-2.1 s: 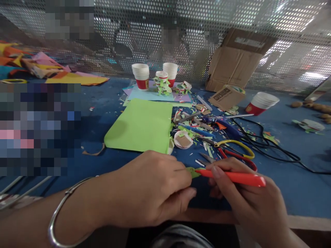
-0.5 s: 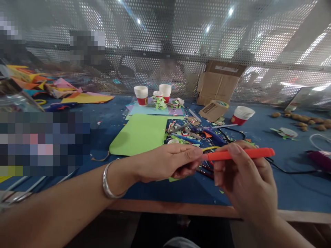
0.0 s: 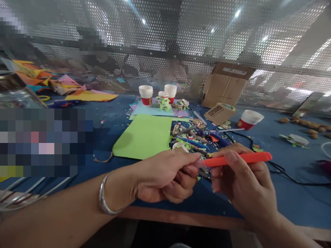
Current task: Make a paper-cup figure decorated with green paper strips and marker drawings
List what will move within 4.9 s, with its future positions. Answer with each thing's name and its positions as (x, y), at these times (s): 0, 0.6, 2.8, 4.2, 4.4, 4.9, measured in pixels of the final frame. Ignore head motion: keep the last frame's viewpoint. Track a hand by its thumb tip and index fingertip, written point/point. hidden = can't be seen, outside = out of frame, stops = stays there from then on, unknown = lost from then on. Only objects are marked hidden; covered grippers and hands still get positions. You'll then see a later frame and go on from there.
orange-red marker: (237, 160) (210, 140) (196, 123) stops
small brown cardboard piece: (182, 150) (182, 150) (182, 150) (182, 150) (183, 149) (187, 145)
left hand: (205, 148)/(184, 170) (193, 136)/(180, 148) (200, 189)/(198, 187) (183, 153)/(178, 148) (183, 153)/(180, 146) (189, 147)/(189, 145)
right hand: (226, 152)/(215, 160) (215, 134)/(212, 138) (210, 134)/(210, 135) (208, 135)/(207, 137) stops

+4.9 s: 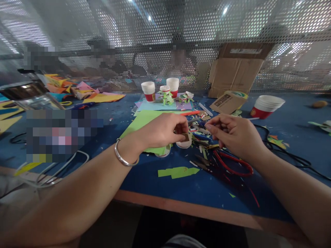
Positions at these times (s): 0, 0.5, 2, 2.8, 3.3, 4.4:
small brown cardboard piece: (185, 137) (198, 132) (175, 112) (177, 110) (177, 109) (184, 112)
blue hot glue gun: hidden hidden (224, 129) (223, 128) (234, 114) (248, 106)
left hand: (185, 138)/(186, 136) (197, 130)/(198, 111) (172, 111)/(167, 110) (181, 112)/(177, 109) (180, 113)/(177, 109) (184, 116)/(179, 111)
right hand: (206, 126)/(206, 129) (203, 128)/(203, 134) (220, 120)/(222, 122) (222, 133)/(226, 131) (232, 119)/(238, 122) (233, 117)/(239, 123)

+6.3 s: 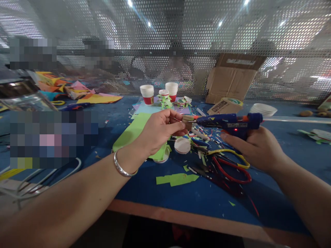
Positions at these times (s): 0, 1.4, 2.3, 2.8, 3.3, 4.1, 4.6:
blue hot glue gun: (233, 124) hidden (220, 133) (218, 139) stops

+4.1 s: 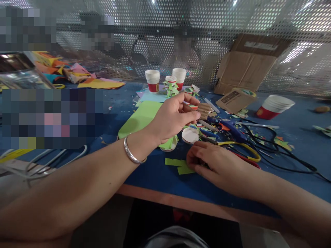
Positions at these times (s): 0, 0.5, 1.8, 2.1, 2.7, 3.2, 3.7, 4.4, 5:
small brown cardboard piece: (204, 111) (205, 112) (202, 116) (203, 117) (203, 119) (207, 123) (209, 130) (209, 130) (212, 131)
green paper strip: (177, 163) (178, 163) (214, 122) (215, 119) (212, 121) (212, 127) (216, 134) stops
left hand: (199, 115)/(198, 105) (200, 116)/(200, 107) (200, 119)/(201, 115) (201, 120)/(200, 115) (200, 122)/(201, 117) (205, 128)/(207, 123) (215, 134)/(211, 130) (211, 135)/(211, 135) (215, 141)/(213, 131)
right hand: (194, 162)/(192, 168) (195, 159)/(192, 163) (227, 124)/(229, 125) (228, 122)/(228, 122) (223, 124)/(224, 123) (211, 127)/(213, 124) (210, 132)/(212, 132) (209, 134)/(213, 138) (211, 131)/(217, 139)

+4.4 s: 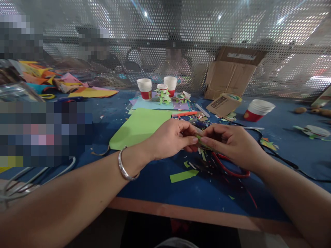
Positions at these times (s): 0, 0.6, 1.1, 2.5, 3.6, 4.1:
small brown cardboard piece: (199, 136) (201, 137) (200, 136) (201, 144) (185, 118) (180, 115)
blue hot glue gun: (221, 133) (221, 133) (221, 133) (221, 133) (221, 133) (227, 125)
green paper strip: (204, 143) (204, 141) (210, 142) (211, 151) (173, 127) (169, 124)
left hand: (200, 141)/(200, 141) (204, 147)/(202, 137) (200, 137)/(199, 136) (199, 141)/(204, 141) (184, 115)/(185, 116) (179, 113)/(182, 114)
right hand: (198, 140)/(203, 143) (200, 137)/(206, 144) (203, 133)/(207, 143) (201, 137)/(205, 143) (221, 128)/(226, 131) (223, 125)/(228, 129)

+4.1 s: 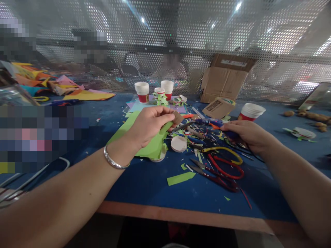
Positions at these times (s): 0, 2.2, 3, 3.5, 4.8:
small brown cardboard piece: (177, 118) (178, 135) (178, 136) (178, 135) (178, 130)
left hand: (177, 116)/(179, 118) (179, 129)/(180, 128) (179, 131)/(179, 129) (177, 130)/(178, 129) (178, 126)/(177, 125)
right hand: (219, 128)/(224, 131) (207, 139)/(210, 143) (206, 139)/(222, 148) unknown

